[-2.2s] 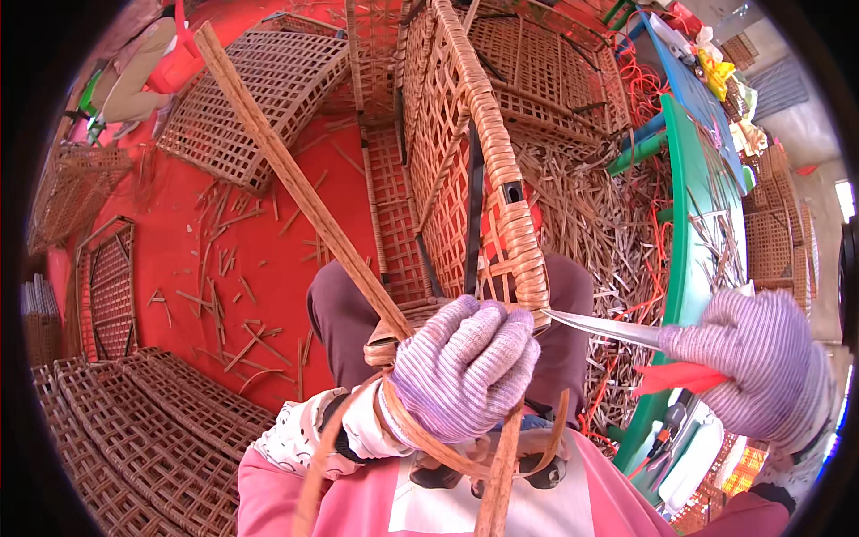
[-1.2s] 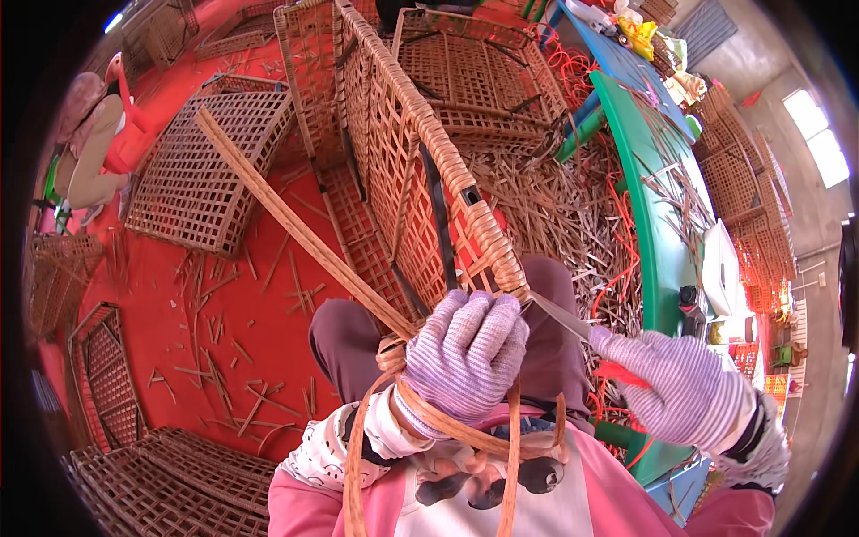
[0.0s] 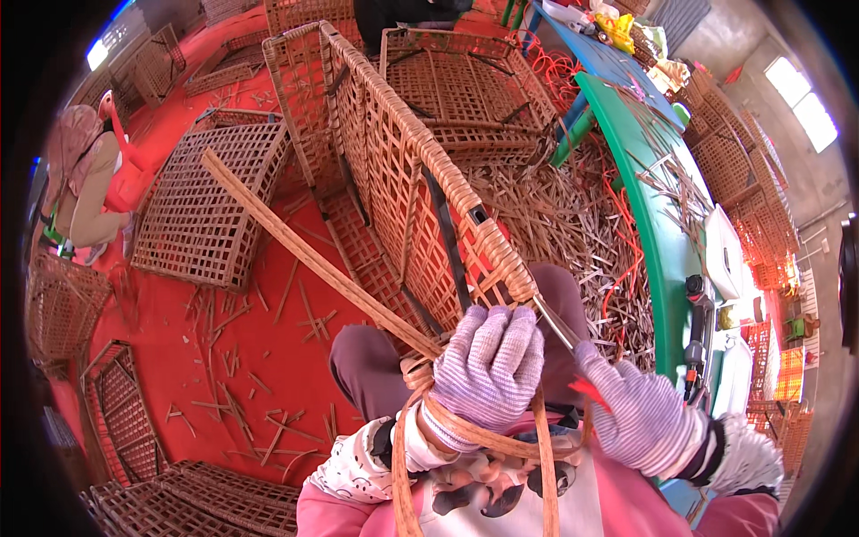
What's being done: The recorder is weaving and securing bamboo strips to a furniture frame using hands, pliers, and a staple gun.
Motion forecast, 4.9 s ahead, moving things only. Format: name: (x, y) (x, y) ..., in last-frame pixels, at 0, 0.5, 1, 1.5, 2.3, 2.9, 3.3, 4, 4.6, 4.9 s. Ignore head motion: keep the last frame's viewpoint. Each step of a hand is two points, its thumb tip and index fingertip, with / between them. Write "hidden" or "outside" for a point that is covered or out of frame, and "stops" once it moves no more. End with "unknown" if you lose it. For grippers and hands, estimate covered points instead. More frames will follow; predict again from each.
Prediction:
red-handled metal blade tool: (574, 352) (578, 332) (556, 330) (550, 330) (587, 336) (570, 322) (550, 341) (556, 339) (566, 329) (554, 337)
long bamboo strip: (546, 463) (545, 462) (535, 463) (526, 470) (507, 479) (519, 468) (524, 468) (511, 463) (445, 482) (464, 478)
left hand: (527, 349)/(539, 331) (522, 351)/(537, 332) (510, 348)/(522, 326) (505, 337)/(513, 319) (507, 340)/(513, 329) (511, 346)/(521, 333) (500, 351)/(514, 329) (503, 340)/(512, 328) (499, 342)/(505, 329) (497, 343)/(504, 329)
right hand: (607, 403)/(594, 346) (611, 384)/(594, 335) (593, 374)/(570, 324) (564, 358)/(552, 318) (611, 363)/(587, 328) (616, 359)/(593, 331) (568, 371)/(552, 327) (577, 371)/(553, 325) (598, 357)/(566, 327) (584, 374)/(558, 332)

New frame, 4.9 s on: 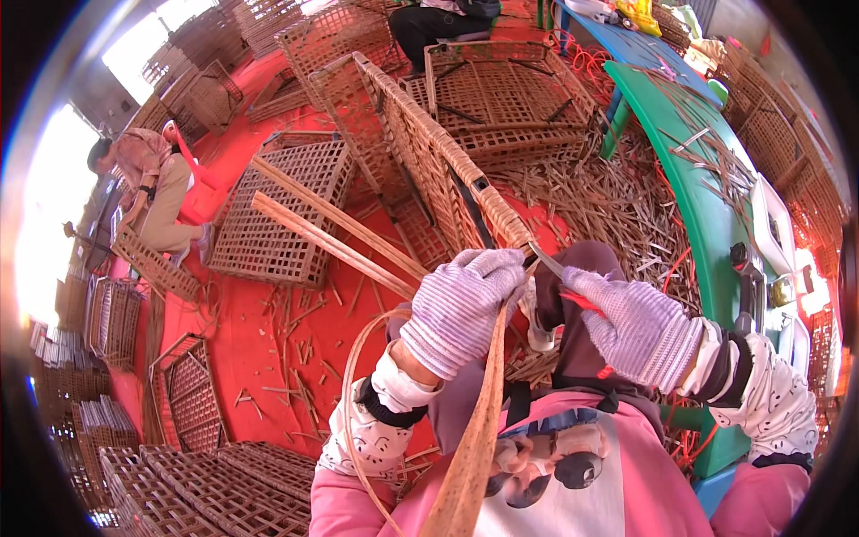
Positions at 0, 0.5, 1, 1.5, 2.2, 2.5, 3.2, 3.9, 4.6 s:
red-handled metal blade tool: (564, 281) (556, 279) (553, 279) (583, 232) (504, 243) (514, 239) (505, 246) (515, 247) hidden
woven wicker furniture frame: (424, 172) (422, 168) (423, 167) (419, 177) (426, 209) (427, 205) (430, 205) (423, 208) (349, 271)
long bamboo strip: (483, 416) (507, 414) (509, 404) (322, 367) (360, 458) (378, 459) (450, 450) (396, 222) (490, 297)
left hand: (515, 289)/(519, 275) (516, 294)/(521, 275) (518, 289)/(517, 274) (465, 316)/(463, 307) (467, 343)/(463, 330) (476, 339)/(471, 324) (489, 345)/(487, 320) (491, 316)/(483, 297) (400, 276)/(397, 249)
right hand: (596, 316)/(568, 277) (581, 310)/(559, 272) (566, 312)/(554, 262) (604, 241)/(596, 234) (519, 229)/(528, 210) (523, 222)/(531, 199) (510, 228)/(511, 193) (516, 247)/(536, 233) (502, 206)/(535, 200)

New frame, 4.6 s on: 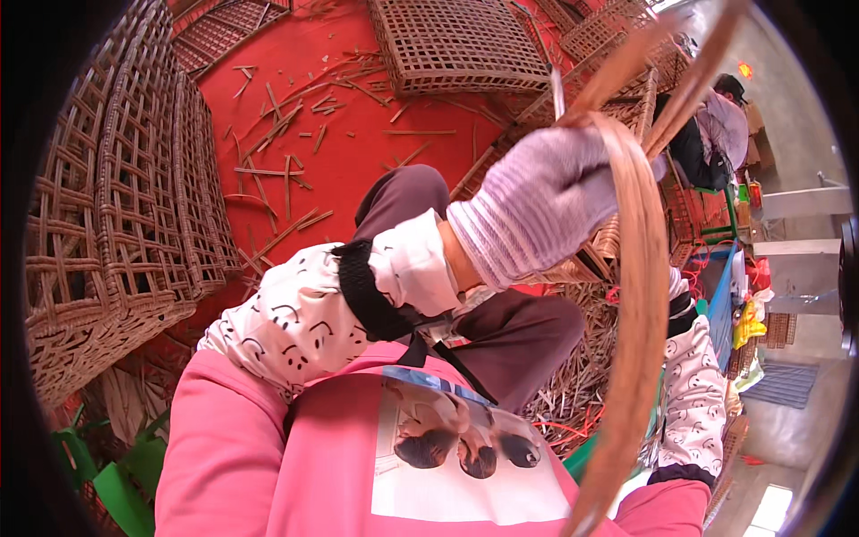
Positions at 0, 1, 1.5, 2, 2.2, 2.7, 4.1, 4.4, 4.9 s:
red-handled metal blade tool: hidden (614, 257) (614, 260) (612, 258) (609, 258) (610, 270) (606, 263) (622, 266) (679, 289)
woven wicker furniture frame: (620, 121) (638, 169) (655, 174) (657, 173) (651, 175) (662, 188) (653, 187) (660, 191) (662, 207)
long bamboo strip: (644, 282) (343, 229) (406, 327) (405, 314) (409, 311) (428, 321) (415, 289) (439, 283) (449, 285)
left hand: (644, 182)/(654, 172) (596, 288)/(575, 320) (611, 287)/(585, 319) (616, 281)/(589, 308) (602, 288)/(576, 315) (610, 300)/(588, 327) (595, 281)/(573, 294) (607, 258)/(586, 292) (617, 266)/(595, 297)
right hand: (620, 251)/(626, 279) (622, 250)/(628, 279) (620, 256)/(628, 280) (621, 254)/(625, 277) (621, 256)/(628, 263) (620, 263)/(620, 279) (617, 259)/(622, 275) (623, 274)/(637, 278) (669, 310)/(671, 300)

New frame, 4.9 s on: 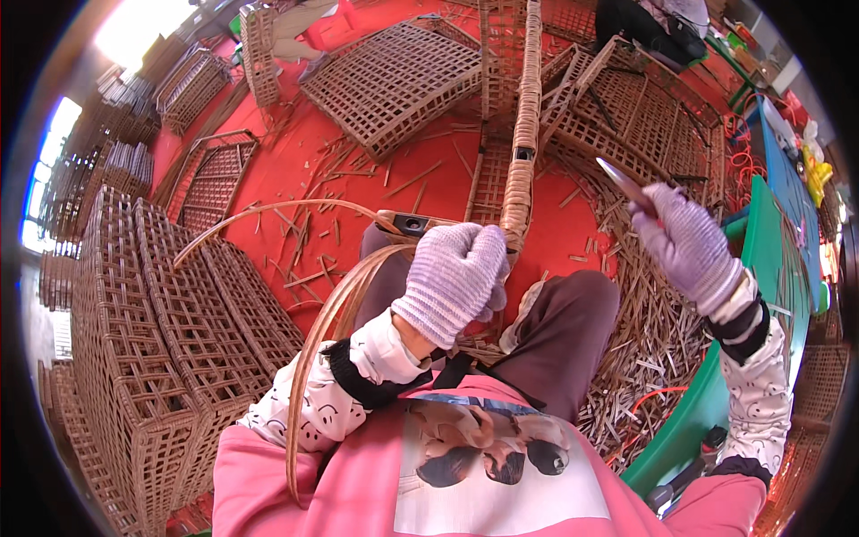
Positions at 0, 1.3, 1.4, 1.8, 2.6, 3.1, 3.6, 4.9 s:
red-handled metal blade tool: (631, 191) (548, 275) (544, 272) (531, 294) (550, 293) (536, 312) (519, 311) (564, 289)
woven wicker furniture frame: (510, 134) (500, 119) (498, 117) (492, 115) (490, 103) (491, 99) (487, 101) (506, 123)
long bamboo strip: (319, 329) (306, 232) (313, 252) (325, 255) (339, 285) (352, 292) (321, 270) (326, 207)
left hand: (501, 226)/(502, 268) (495, 293)/(521, 285) (500, 293)/(527, 283) (505, 290)/(529, 280) (516, 292)/(529, 285) (512, 294)/(528, 287) (500, 282)/(515, 272) (456, 199)/(486, 180)
right hand: (631, 222)/(633, 208) (568, 338)/(565, 276) (555, 344)/(564, 274) (522, 352)/(550, 281) (564, 374)/(562, 339) (509, 373)/(538, 330) (485, 356)/(523, 311) (518, 316)/(525, 309)

